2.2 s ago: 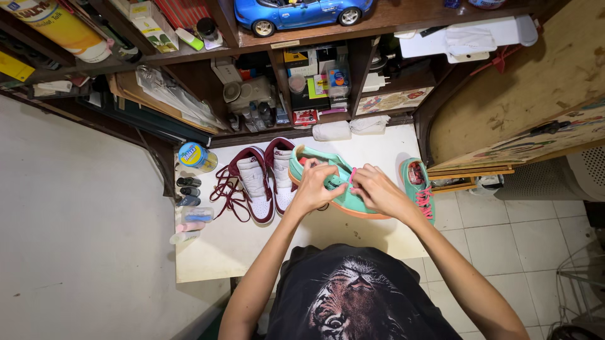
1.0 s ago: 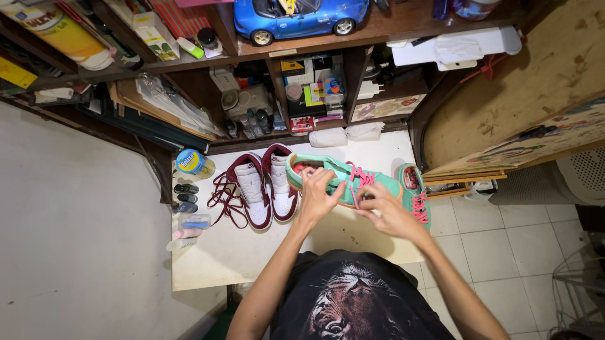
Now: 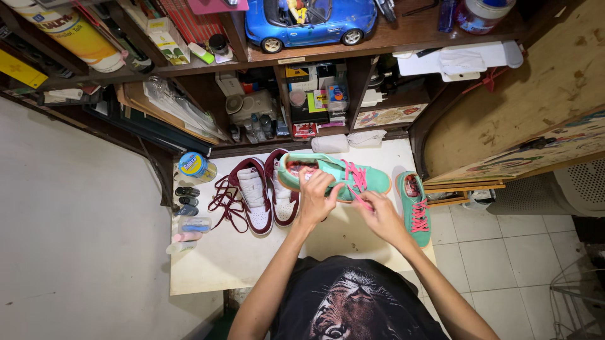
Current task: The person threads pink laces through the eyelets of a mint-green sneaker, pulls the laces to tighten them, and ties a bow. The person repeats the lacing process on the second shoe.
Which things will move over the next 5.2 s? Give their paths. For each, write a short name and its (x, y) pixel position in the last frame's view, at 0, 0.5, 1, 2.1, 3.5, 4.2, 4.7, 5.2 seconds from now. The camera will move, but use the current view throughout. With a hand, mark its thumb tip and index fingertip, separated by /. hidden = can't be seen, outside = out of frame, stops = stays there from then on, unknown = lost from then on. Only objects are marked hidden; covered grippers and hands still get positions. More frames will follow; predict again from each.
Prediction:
mint-green sneaker: (335, 177) (332, 173) (332, 171) (330, 167) (335, 173) (327, 168) (321, 155) (333, 167)
pink shoelace: (355, 179) (353, 174) (351, 176) (362, 183) (345, 178) (346, 175) (334, 171) (341, 180)
left hand: (342, 185)/(334, 184) (339, 178)/(329, 179) (334, 175)/(326, 177) (332, 171)/(324, 172) (328, 164)/(316, 157) (322, 160)/(318, 155) (319, 149)/(314, 144) (337, 163)/(328, 155)
right hand: (357, 206)/(359, 201) (359, 225)/(365, 209) (364, 219)/(360, 215) (370, 244)/(369, 240) (369, 179)/(377, 171) (366, 192)/(370, 187) (380, 200)/(380, 191) (346, 170)/(351, 168)

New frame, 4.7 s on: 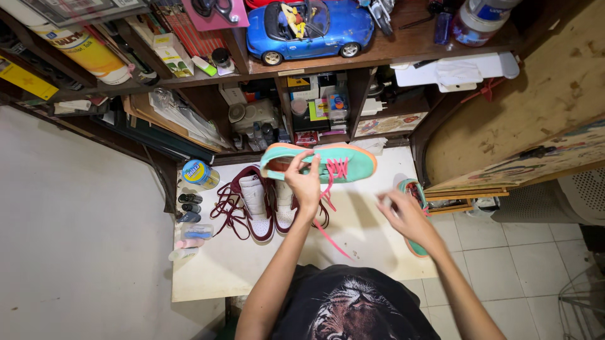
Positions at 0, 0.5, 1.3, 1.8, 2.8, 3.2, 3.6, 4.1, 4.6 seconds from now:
mint-green sneaker: (320, 162) (332, 174) (335, 176) (333, 172) (334, 179) (339, 183) (321, 180) (333, 178) (338, 181)
pink shoelace: (333, 178) (340, 187) (347, 185) (346, 186) (353, 186) (356, 192) (356, 208) (343, 188) (347, 193)
left hand: (317, 156)/(312, 151) (336, 169)/(326, 162) (333, 169)/(324, 162) (332, 164)/(324, 155) (338, 175)/(330, 166) (341, 178)/(334, 168) (321, 175)/(313, 169) (333, 172)/(324, 167) (340, 174)/(329, 167)
right hand: (378, 206)/(378, 197) (345, 177)/(350, 175) (357, 193)/(358, 201) (361, 213)/(365, 218) (385, 169)/(392, 156) (378, 174)/(376, 170) (432, 159)/(434, 151) (347, 185)/(352, 180) (353, 185)/(359, 180)

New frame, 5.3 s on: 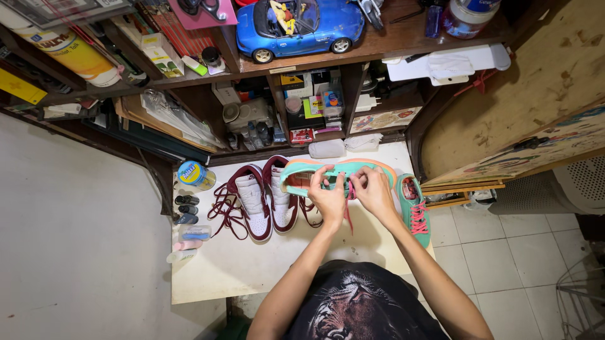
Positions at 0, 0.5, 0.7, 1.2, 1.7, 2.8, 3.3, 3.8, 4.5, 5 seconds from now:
mint-green sneaker: (338, 178) (337, 181) (333, 177) (335, 179) (333, 177) (332, 181) (331, 177) (325, 182) (347, 154) (329, 160)
pink shoelace: (351, 191) (352, 195) (350, 191) (356, 189) (350, 197) (352, 191) (349, 197) (353, 203) (357, 183) (343, 194)
left hand: (342, 174)/(332, 169) (346, 180)/(338, 171) (336, 175)/(326, 167) (340, 177)/(331, 170) (343, 179)/(335, 172) (336, 177)/(327, 170) (338, 176)/(329, 168) (330, 179)/(320, 171) (323, 159)/(289, 145) (323, 166)/(327, 156)
right hand: (352, 177)/(357, 180) (355, 186)/(359, 189) (362, 192)/(362, 199) (389, 175)/(383, 180) (357, 185)/(358, 180) (416, 150)/(415, 146) (357, 185)/(351, 178) (405, 145)/(410, 138) (372, 182)/(370, 172) (362, 184)/(368, 168)

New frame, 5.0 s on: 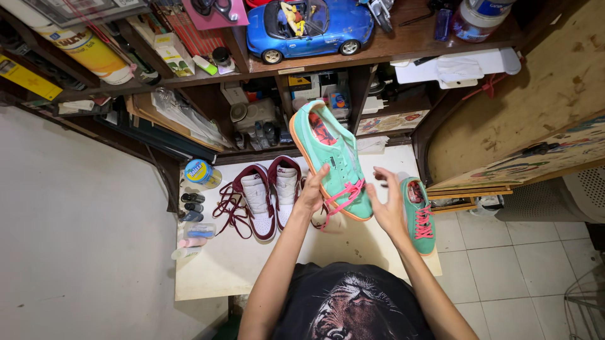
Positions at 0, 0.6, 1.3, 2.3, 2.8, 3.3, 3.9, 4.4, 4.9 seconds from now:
mint-green sneaker: (333, 161) (328, 156) (344, 170) (330, 166) (337, 166) (335, 169) (333, 166) (327, 165) (326, 163)
pink shoelace: (346, 195) (353, 186) (359, 200) (343, 217) (350, 217) (349, 215) (347, 207) (345, 196) (345, 196)
left hand: (327, 167)/(331, 157) (318, 157)/(321, 149) (353, 171)/(313, 135) (341, 176)/(308, 141) (348, 177)/(317, 143) (344, 174)/(310, 143) (343, 173)/(307, 143) (335, 171)/(300, 142) (335, 172)/(297, 142)
right hand: (365, 185)/(371, 170) (357, 207)/(371, 205) (379, 202)/(379, 200) (342, 194)/(346, 193) (347, 203)/(353, 202) (345, 202)/(352, 204) (344, 210)/(348, 208) (344, 227)/(348, 226) (343, 229)/(351, 232)

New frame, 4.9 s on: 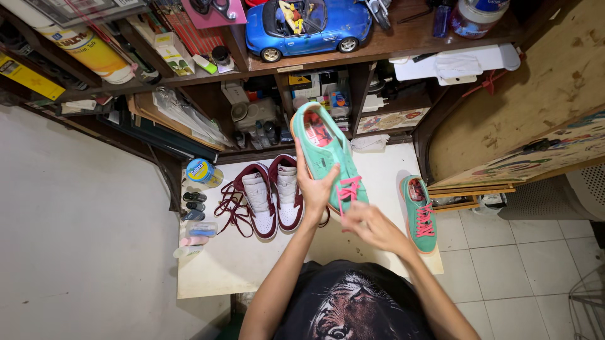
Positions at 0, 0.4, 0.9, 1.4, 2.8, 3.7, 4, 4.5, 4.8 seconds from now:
mint-green sneaker: (327, 159) (325, 160) (324, 157) (311, 153) (316, 152) (323, 159) stops
pink shoelace: (347, 192) (348, 191) (351, 185) (336, 180) (341, 185) (347, 189) (354, 192) (362, 173) (341, 186)
left hand: (337, 167)/(298, 137) (337, 169)/(297, 141) (340, 169)/(299, 143) (321, 159)/(277, 138) (334, 162)/(289, 141) (335, 165)/(293, 137) (329, 165)/(290, 137) (329, 165)/(291, 135) (333, 163)/(294, 135)
right hand: (345, 225)/(352, 228) (340, 203)/(348, 202) (342, 194)/(344, 196) (345, 211)/(348, 197) (336, 193)/(341, 189) (346, 198)/(352, 192) (373, 200)/(373, 203) (422, 149)/(422, 140) (347, 194)/(347, 184)

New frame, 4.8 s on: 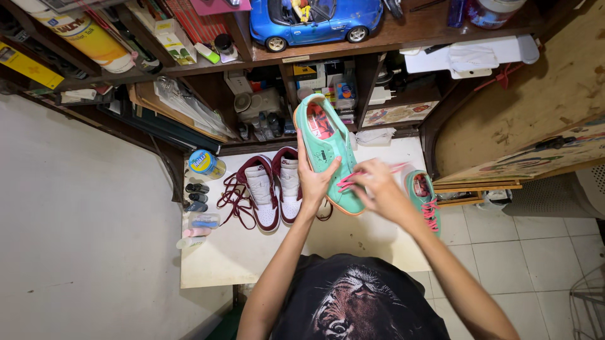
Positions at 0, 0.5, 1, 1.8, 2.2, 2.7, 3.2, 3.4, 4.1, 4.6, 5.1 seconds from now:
mint-green sneaker: (328, 153) (325, 149) (340, 157) (347, 151) (344, 148) (333, 150) (347, 150) (321, 146) (324, 147) (322, 151) (293, 145)
pink shoelace: (347, 182) (342, 188) (359, 184) (361, 190) (358, 188) (357, 186) (355, 190) (349, 196) (357, 187) (344, 184) (358, 177)
left hand: (339, 158)/(300, 128) (340, 157)/(297, 128) (334, 166)/(326, 151) (347, 171)/(330, 142) (346, 170)/(318, 137) (343, 174)/(316, 141) (351, 179)/(315, 139) (328, 168)/(300, 140) (335, 169)/(294, 140) (334, 174)/(297, 146) (307, 165)/(270, 144)
right hand: (353, 191)/(353, 180) (342, 189)/(345, 183) (347, 183)/(352, 185) (355, 194)/(361, 195) (355, 192)/(360, 196) (353, 196)/(355, 195) (352, 194)/(351, 203) (364, 231)/(368, 234) (372, 203)/(374, 203) (359, 193)/(366, 182) (430, 182)/(431, 183)

